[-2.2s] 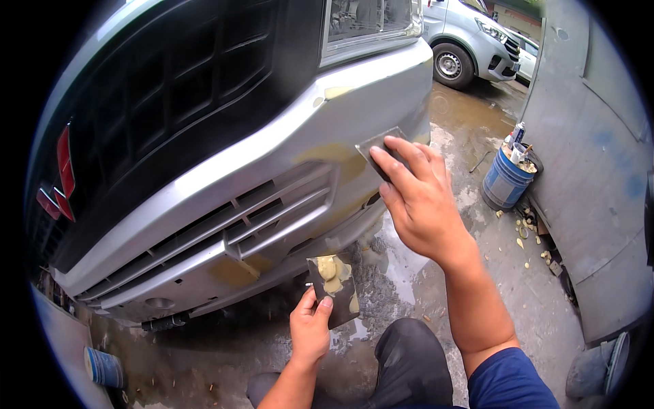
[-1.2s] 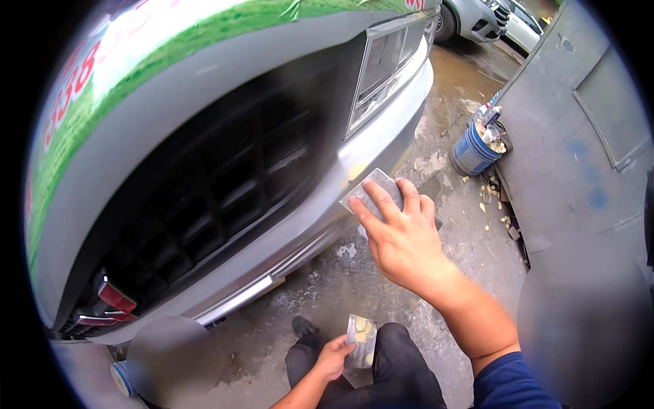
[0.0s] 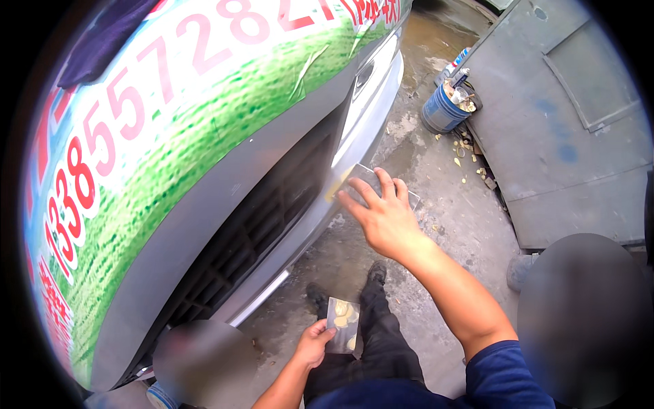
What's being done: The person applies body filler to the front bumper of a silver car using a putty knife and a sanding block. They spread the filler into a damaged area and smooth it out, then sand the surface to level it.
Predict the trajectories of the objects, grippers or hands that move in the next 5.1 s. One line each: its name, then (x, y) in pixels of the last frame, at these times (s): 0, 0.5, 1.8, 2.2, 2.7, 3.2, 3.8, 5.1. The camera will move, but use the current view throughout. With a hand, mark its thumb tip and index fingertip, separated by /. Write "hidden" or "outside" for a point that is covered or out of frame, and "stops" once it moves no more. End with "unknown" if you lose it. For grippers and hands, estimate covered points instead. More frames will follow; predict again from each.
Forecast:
metal plate with yellow filler: (342, 325) (344, 322) (327, 325) (322, 323) (321, 324) (324, 322) (333, 319) (336, 316)
flat steel putty scraper: (370, 190) (362, 192) (357, 194) (356, 201) (360, 196) (365, 182) (367, 177) (363, 184)
left hand: (335, 330)/(340, 320) (335, 327)/(341, 318) (320, 330)/(322, 317) (316, 329)/(319, 318) (315, 329)/(317, 317) (318, 327)/(320, 316) (326, 325)/(328, 313) (329, 323)/(331, 310)
right hand: (366, 214)/(345, 192) (359, 217)/(336, 196) (345, 216)/(341, 186) (343, 225)/(341, 194) (347, 219)/(346, 190) (362, 207)/(350, 181) (366, 198)/(352, 178) (356, 205)/(348, 178)

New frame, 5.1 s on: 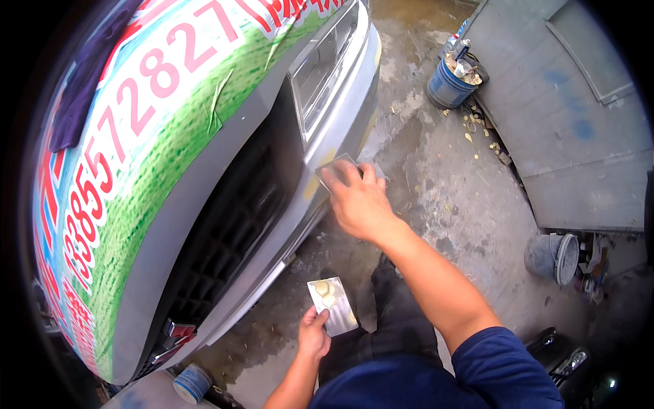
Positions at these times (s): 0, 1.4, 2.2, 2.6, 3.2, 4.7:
metal plate with yellow filler: (333, 306) (323, 311) (321, 314) (319, 314) (321, 314) (353, 273)
flat steel putty scraper: (343, 177) (330, 203) (332, 199) (335, 193) (339, 181) (417, 270)
left hand: (327, 313)/(329, 300) (317, 316)/(319, 304) (315, 318)/(317, 307) (313, 319)/(316, 307) (315, 318)/(318, 307) (352, 291)/(345, 271)
right hand: (338, 199)/(327, 173) (320, 221)/(318, 192) (317, 218)/(320, 190) (319, 216)/(321, 187) (328, 198)/(328, 171) (419, 299)/(413, 280)

